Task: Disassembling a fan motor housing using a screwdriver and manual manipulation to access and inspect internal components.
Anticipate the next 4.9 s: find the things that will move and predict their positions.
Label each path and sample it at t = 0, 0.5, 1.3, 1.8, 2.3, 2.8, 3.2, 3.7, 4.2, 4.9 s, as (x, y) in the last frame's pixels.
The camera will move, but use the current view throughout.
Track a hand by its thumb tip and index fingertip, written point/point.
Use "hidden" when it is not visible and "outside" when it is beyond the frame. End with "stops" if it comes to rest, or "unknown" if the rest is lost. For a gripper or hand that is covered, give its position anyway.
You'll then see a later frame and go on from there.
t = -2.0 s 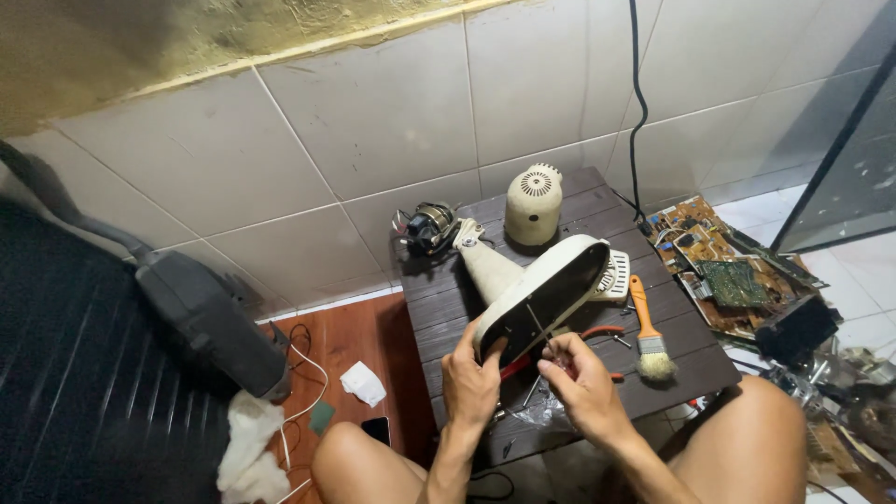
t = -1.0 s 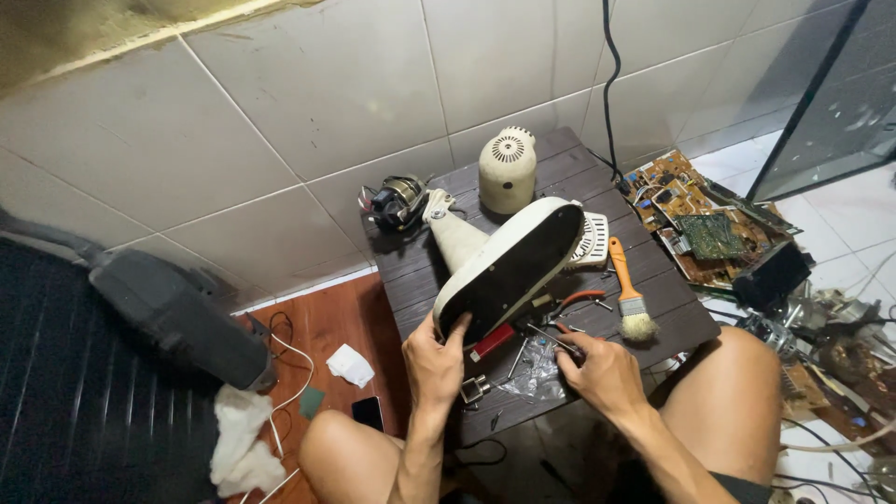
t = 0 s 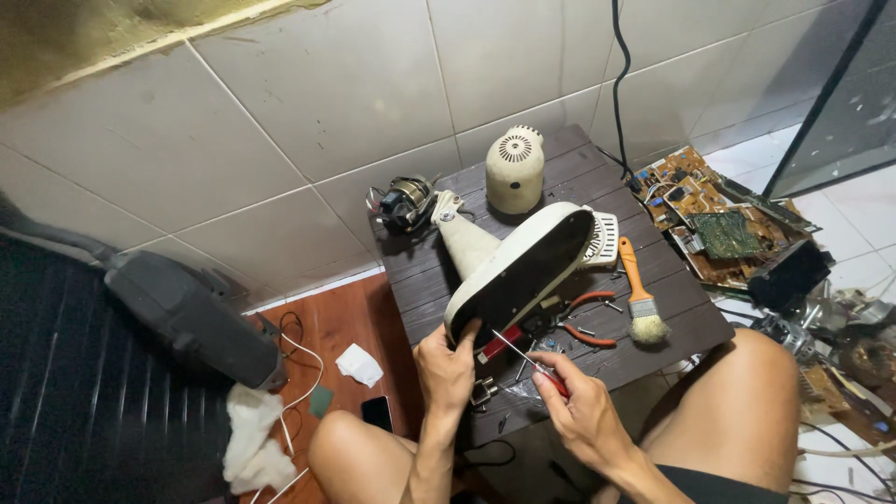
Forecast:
red-handled screwdriver: (540, 370) (534, 362) (530, 353) (541, 370) (531, 359) (536, 358) (545, 358) (536, 356) (526, 351) (517, 328)
right hand: (539, 382)/(528, 360) (540, 354)/(511, 355) (535, 373)/(523, 346) (545, 359)/(514, 357) (533, 357)/(521, 365) (544, 352)/(532, 345) (530, 362)/(542, 333) (544, 360)/(539, 362) (530, 368)/(526, 367) (496, 335)/(506, 355)

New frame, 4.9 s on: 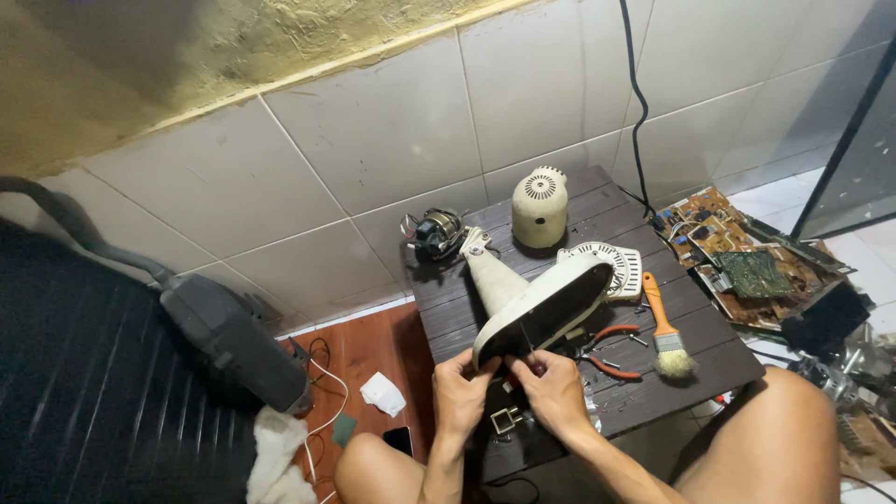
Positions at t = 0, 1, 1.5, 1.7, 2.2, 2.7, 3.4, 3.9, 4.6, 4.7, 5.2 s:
cream fan stand with black base plate: (533, 305) (534, 309) (535, 311) (531, 306) (523, 301) (521, 303) (522, 305) (525, 300) stops
red-handled screwdriver: (535, 357) (622, 383) (630, 399) (589, 390) (591, 367) (588, 366) (580, 357) (592, 354) (604, 344) (595, 344) (599, 351)
left hand: (496, 364)/(494, 350) (499, 367)/(492, 352) (494, 365)/(486, 343) (491, 355)/(482, 345) (479, 352)/(475, 339) (477, 355)/(472, 341) (476, 357)/(475, 339) (479, 351)/(474, 338) (477, 346)/(476, 345) stops
right hand: (514, 363)/(524, 384) (619, 389)/(620, 378) (621, 403)/(608, 373) (589, 400)/(577, 382) (590, 377)/(579, 358) (589, 376)/(579, 359) (586, 373)/(575, 354) (608, 350)/(585, 341) (604, 345)/(599, 326) (609, 341)/(605, 368) (592, 359)/(606, 336)

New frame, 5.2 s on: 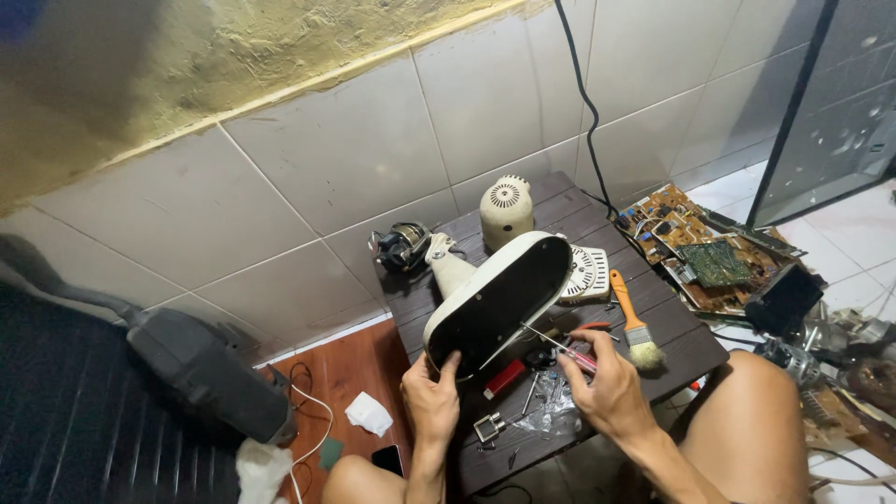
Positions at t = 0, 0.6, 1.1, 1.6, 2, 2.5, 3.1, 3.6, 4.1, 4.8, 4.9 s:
cream fan stand with black base plate: (493, 301) (494, 303) (495, 304) (495, 305) (493, 305) (494, 306) (497, 310) (498, 320) (494, 318) stops
red-handled screwdriver: (568, 351) (564, 351) (565, 350) (566, 357) (551, 344) (547, 326) (580, 350) (612, 367) (600, 348) stops
left hand: (455, 355)/(455, 351) (457, 360)/(451, 351) (458, 360)/(452, 348) (457, 359)/(450, 349) (454, 359)/(448, 346) (455, 365)/(451, 352) (459, 368)/(454, 354) (459, 375)/(454, 358) stops
right hand: (562, 360)/(574, 336) (566, 359)/(570, 353) (582, 372)/(566, 359) (571, 368)/(568, 351) (562, 349)/(539, 341) (529, 336)/(531, 339) (567, 357)/(568, 352) (607, 378)/(606, 359) (602, 361)/(599, 342) (600, 348)/(592, 336) (598, 348)/(592, 336)

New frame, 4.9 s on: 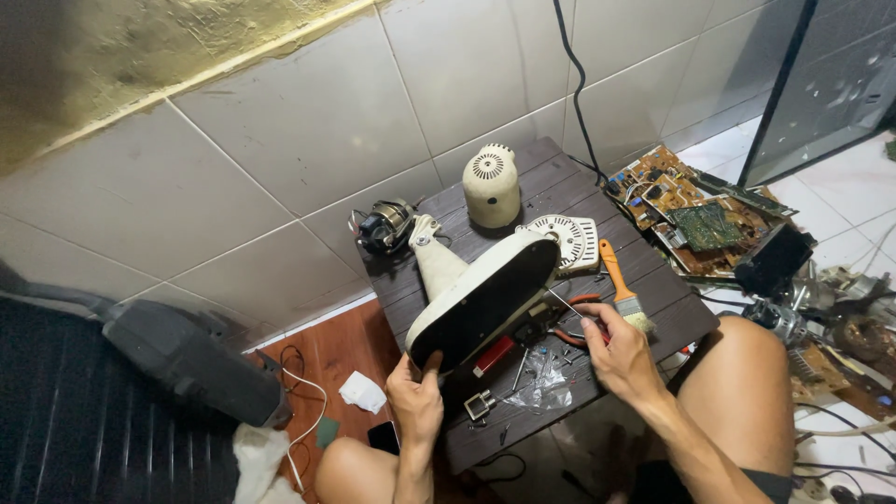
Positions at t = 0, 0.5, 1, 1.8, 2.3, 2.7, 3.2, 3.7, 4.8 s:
red-handled screwdriver: (585, 319) (585, 318) (583, 318) (583, 317) (584, 318) (571, 308) (581, 308) stops
right hand: (585, 324)/(578, 312) (587, 321)/(578, 310) (589, 319)/(579, 312) (591, 315)/(576, 319) (589, 310)/(564, 312) (580, 321)/(572, 302) (592, 306)/(576, 324) (598, 302)/(598, 322) (586, 311)/(579, 305)

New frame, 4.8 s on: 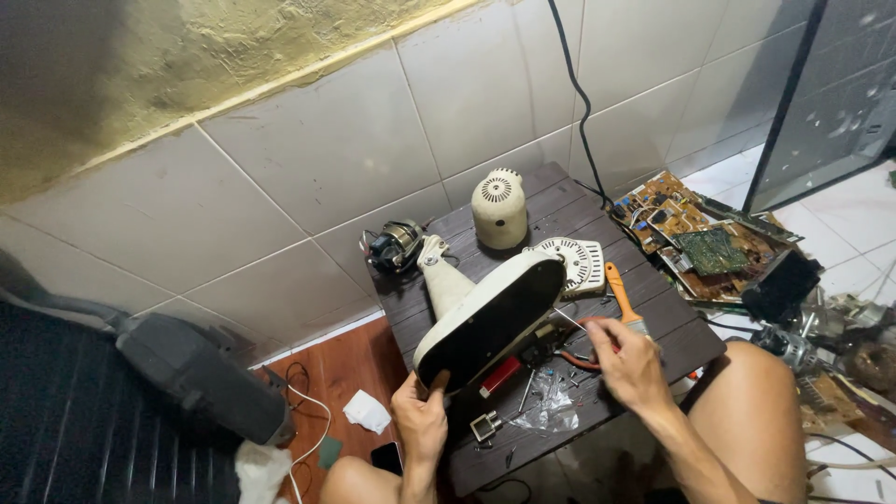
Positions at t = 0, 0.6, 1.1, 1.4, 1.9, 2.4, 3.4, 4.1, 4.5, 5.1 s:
cream fan stand with black base plate: (482, 318) (478, 318) (480, 318) (481, 318) (481, 320) (486, 327) (495, 331) stops
red-handled screwdriver: (588, 329) (592, 318) (575, 307) (577, 309) (577, 311) (584, 318) (601, 335) (594, 333) (586, 334) (597, 335)
left hand: (442, 379)/(442, 366) (439, 380)/(439, 365) (442, 381)/(440, 365) (441, 382)/(440, 363) (442, 379)/(441, 367) (449, 382)/(444, 367) (526, 325)/(512, 283) (531, 314)/(528, 283) stops
right hand: (592, 331)/(584, 325) (587, 322)/(579, 323) (555, 310)/(557, 315) (562, 319)/(556, 312) (557, 314)/(558, 316) (599, 370)/(602, 369) (598, 342)/(589, 327) (598, 340)/(586, 330) (599, 354)/(576, 349) (585, 344)/(594, 322)

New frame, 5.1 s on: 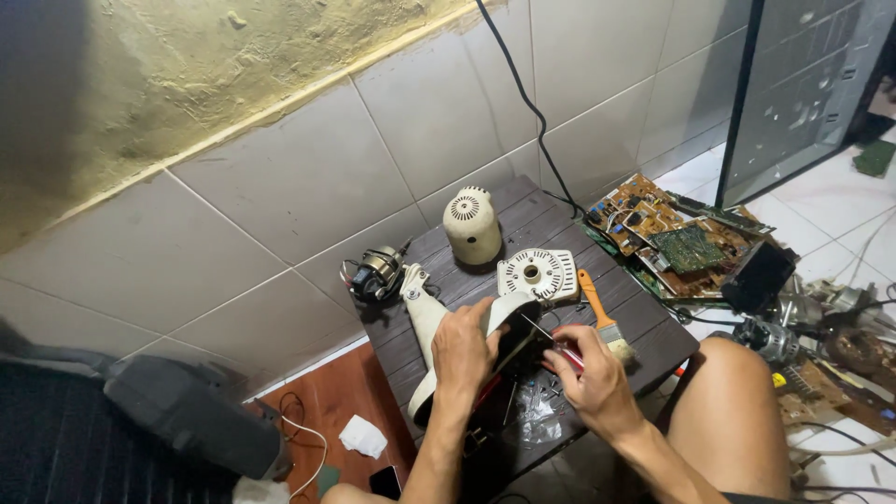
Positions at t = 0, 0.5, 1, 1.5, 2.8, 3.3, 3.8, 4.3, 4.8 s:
red-handled screwdriver: (560, 347) (563, 338) (559, 339) (552, 342) (531, 370) (510, 413) (415, 457) (406, 444) (398, 450)
left hand: (499, 331)/(489, 300) (504, 333)/(490, 301) (502, 335)/(486, 300) (507, 337)/(492, 307) (533, 338)/(545, 329) (519, 409)/(531, 403) (438, 433)/(427, 429) (423, 422)/(414, 411) (419, 432)/(409, 416)
right hand: (549, 357)/(557, 335) (571, 337)/(578, 310) (565, 344)/(557, 333) (551, 351)/(547, 332) (524, 321)/(531, 315) (561, 355)/(563, 348) (566, 394)/(570, 381) (537, 419)/(536, 407) (497, 406)/(496, 377)

